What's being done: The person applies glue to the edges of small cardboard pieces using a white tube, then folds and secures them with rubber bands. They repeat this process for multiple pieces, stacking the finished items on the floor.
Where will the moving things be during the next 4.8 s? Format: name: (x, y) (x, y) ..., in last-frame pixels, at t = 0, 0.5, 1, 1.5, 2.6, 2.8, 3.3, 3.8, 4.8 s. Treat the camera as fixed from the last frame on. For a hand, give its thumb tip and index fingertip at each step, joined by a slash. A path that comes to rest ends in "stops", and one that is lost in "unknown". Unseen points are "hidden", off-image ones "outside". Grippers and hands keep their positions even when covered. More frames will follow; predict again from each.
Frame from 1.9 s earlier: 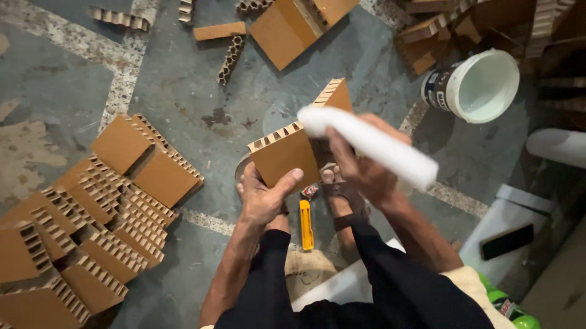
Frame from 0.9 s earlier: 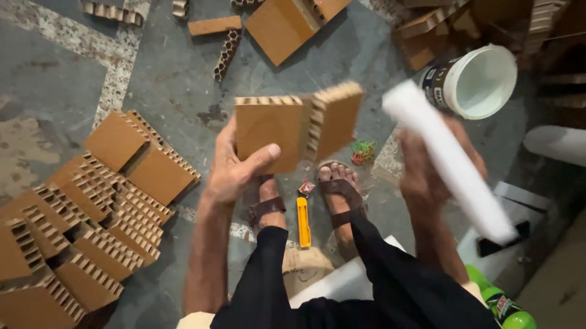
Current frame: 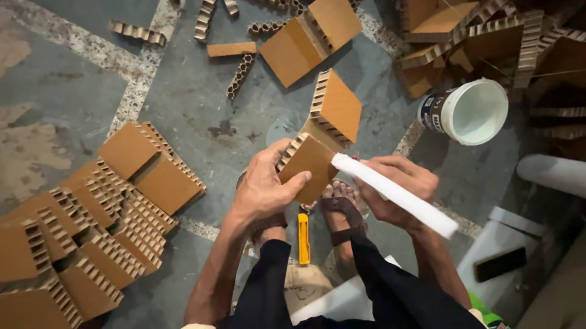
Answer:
white foam glue applicator: (396, 194) (364, 173) (385, 188) (374, 186) (502, 113) (510, 108) (504, 120) (414, 169) (380, 184)
hinged honeycomb cardboard piece: (320, 137) (316, 140) (312, 132) (299, 125) (214, 39) stops
hinged honeycomb cardboard piece: (149, 168) (149, 168) (149, 168) (149, 168) (152, 159) (173, 148) (269, 130) (299, 133) (302, 146)
left hand: (308, 172)/(306, 150) (306, 160)/(303, 145) (300, 156)/(298, 139) (288, 150)/(285, 135) (150, 152)/(108, 114) (185, 157)/(176, 88) (262, 159)/(227, 155) (268, 158)/(256, 147) (280, 178)/(280, 164)
right hand: (360, 172)/(365, 161) (334, 147)/(338, 134) (346, 171)/(348, 161) (343, 179)/(348, 172) (479, 117)/(490, 112) (493, 130)/(502, 126) (492, 129)/(500, 128) (381, 171)/(383, 164) (351, 180)/(355, 168)

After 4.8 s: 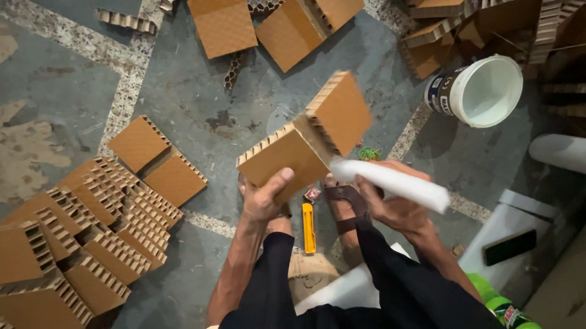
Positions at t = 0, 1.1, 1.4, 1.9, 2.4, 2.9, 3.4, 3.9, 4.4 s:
white foam glue applicator: (391, 182) (368, 189) (363, 146) (456, 180) (514, 105) (511, 98) (503, 120) (433, 163) (374, 163)
hinged honeycomb cardboard piece: (309, 139) (298, 132) (303, 131) (362, 84) (359, 73) stops
hinged honeycomb cardboard piece: (157, 162) (157, 162) (157, 162) (157, 162) (161, 152) (164, 155) (193, 139) (266, 136) (302, 141)
left hand: (287, 173)/(287, 159) (294, 165)/(287, 154) (297, 169)/(286, 157) (325, 123)/(296, 92) (170, 170)/(135, 130) (168, 157)/(144, 108) (209, 161)/(162, 161) (244, 157)/(240, 156) (292, 181)/(294, 168)
right hand: (360, 177)/(365, 165) (336, 179)/(339, 170) (328, 142)/(334, 137) (413, 174)/(418, 171) (489, 117)/(505, 106) (492, 122)/(503, 117) (498, 128)/(502, 133) (392, 169)/(400, 159) (335, 154)/(341, 144)

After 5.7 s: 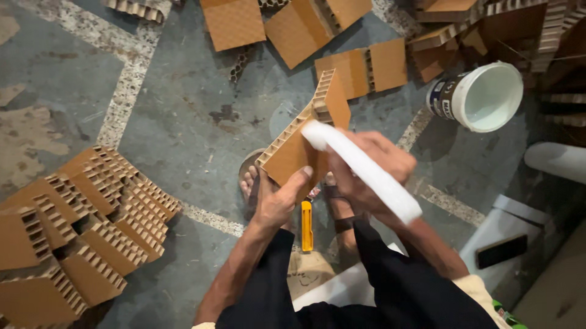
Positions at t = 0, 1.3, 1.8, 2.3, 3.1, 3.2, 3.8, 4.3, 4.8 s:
white foam glue applicator: (364, 168) (409, 178) (527, 120) (502, 104) (497, 131) (497, 133) (530, 133) (530, 138) (384, 151)
hinged honeycomb cardboard piece: (309, 133) (234, 83) (179, 64) stops
hinged honeycomb cardboard piece: (29, 272) (29, 272) (29, 272) (29, 272) outside outside (241, 167) (280, 161) (326, 144)
left hand: (305, 172)/(302, 158) (201, 135)/(201, 120) (159, 215)/(120, 213) (165, 223)/(112, 223) (50, 266)/outside (52, 267)/outside (257, 190)/(237, 165) (258, 175)/(234, 168) (293, 155)/(271, 136)
right hand: (332, 144)/(335, 131) (369, 175)/(378, 165) (508, 132)/(533, 125) (492, 140)/(499, 140) (502, 143)/(497, 146) (504, 141)/(499, 144) (547, 154)/(536, 155) (533, 147)/(524, 142) (367, 161)/(363, 160)

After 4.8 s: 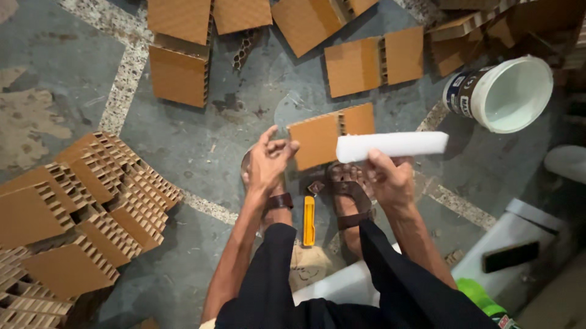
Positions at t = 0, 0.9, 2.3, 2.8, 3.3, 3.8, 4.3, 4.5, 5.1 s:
white foam glue applicator: (392, 145) (381, 177) (387, 194) (361, 149) (380, 190) (369, 176) (509, 156) (545, 90) (530, 97)
hinged honeycomb cardboard piece: (331, 136) (314, 142) (305, 137) (305, 149) (302, 141) (295, 138) (254, 88) stops
left hand: (297, 146)/(275, 126) (288, 164)/(296, 148) (291, 163)/(296, 145) (309, 168)/(313, 155) (299, 164)/(297, 151) (295, 164)/(283, 150) (218, 180)/(176, 164) (130, 231)/(81, 235) (105, 242)/(44, 260)
right hand: (374, 155)/(369, 154) (352, 171)/(358, 162) (352, 180)/(360, 171) (332, 139)/(340, 130) (350, 184)/(355, 175) (344, 173)/(346, 164) (467, 148)/(486, 146) (545, 129)/(557, 128) (531, 125)/(537, 124)

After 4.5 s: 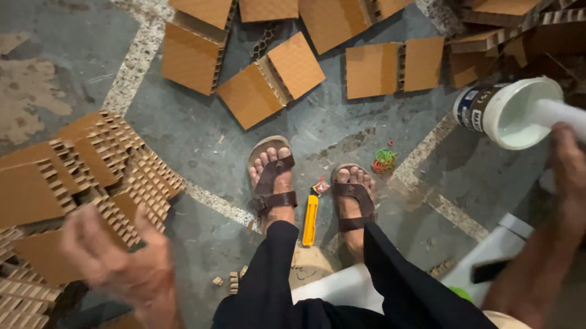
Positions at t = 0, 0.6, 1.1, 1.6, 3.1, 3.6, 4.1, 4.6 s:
white foam glue applicator: (562, 117) (544, 121) (546, 141) (499, 181) (430, 197) (432, 155) (428, 192) (414, 214)
hinged honeycomb cardboard piece: (41, 222) (46, 210) (68, 200) (318, 110) (372, 133) (380, 150) (364, 140) (358, 132)
left hand: (140, 211)/(93, 210) (110, 219)/(46, 231) (124, 228)/(26, 236) (309, 168)/(271, 100) (357, 176)/(326, 130) (355, 183)/(342, 142) (347, 185)/(323, 127) (346, 184)/(314, 118)
right hand: (557, 155)/(569, 155) (541, 149)/(547, 149) (550, 148)/(556, 146) (460, 188)/(471, 172) (392, 184)/(399, 173) (386, 143)/(401, 133) (390, 186)/(396, 173) (382, 188)/(390, 177)

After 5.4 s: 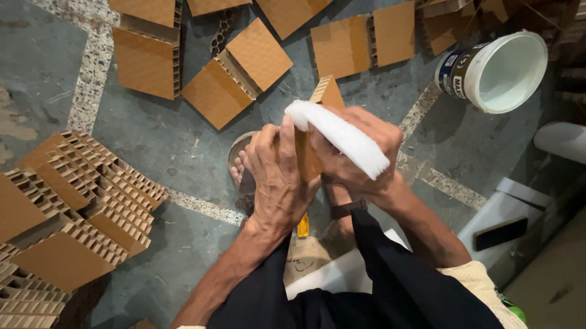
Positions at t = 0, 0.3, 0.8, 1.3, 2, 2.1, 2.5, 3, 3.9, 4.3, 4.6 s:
white foam glue applicator: (339, 135) (360, 180) (357, 142) (409, 185) (396, 167) (394, 166) (511, 129) (540, 81) (540, 111) (386, 168) (390, 166)
hinged honeycomb cardboard piece: (316, 130) (309, 122) (317, 124) (310, 122) (39, 35) (47, 27) stops
hinged honeycomb cardboard piece: (42, 234) (42, 234) (42, 234) (42, 234) (42, 234) (42, 234) (42, 234) (27, 230) (257, 108) (281, 137) (298, 137)
left hand: (316, 175)/(288, 122) (316, 171)/(273, 120) (318, 172)/(281, 123) (317, 174)/(267, 121) (104, 31)/outside (99, 33)/outside (82, 221)/outside (89, 249)/outside (236, 157)/(222, 140) (257, 172)/(254, 147) (285, 182)/(283, 152)
right hand: (311, 125)/(318, 110) (336, 164)/(334, 153) (327, 129)/(330, 119) (364, 169)/(368, 165) (364, 173)/(373, 161) (361, 172)/(371, 160) (478, 133)/(499, 130) (519, 88)/(534, 77) (499, 104)/(516, 91) (347, 162)/(352, 149) (351, 156)/(356, 142)

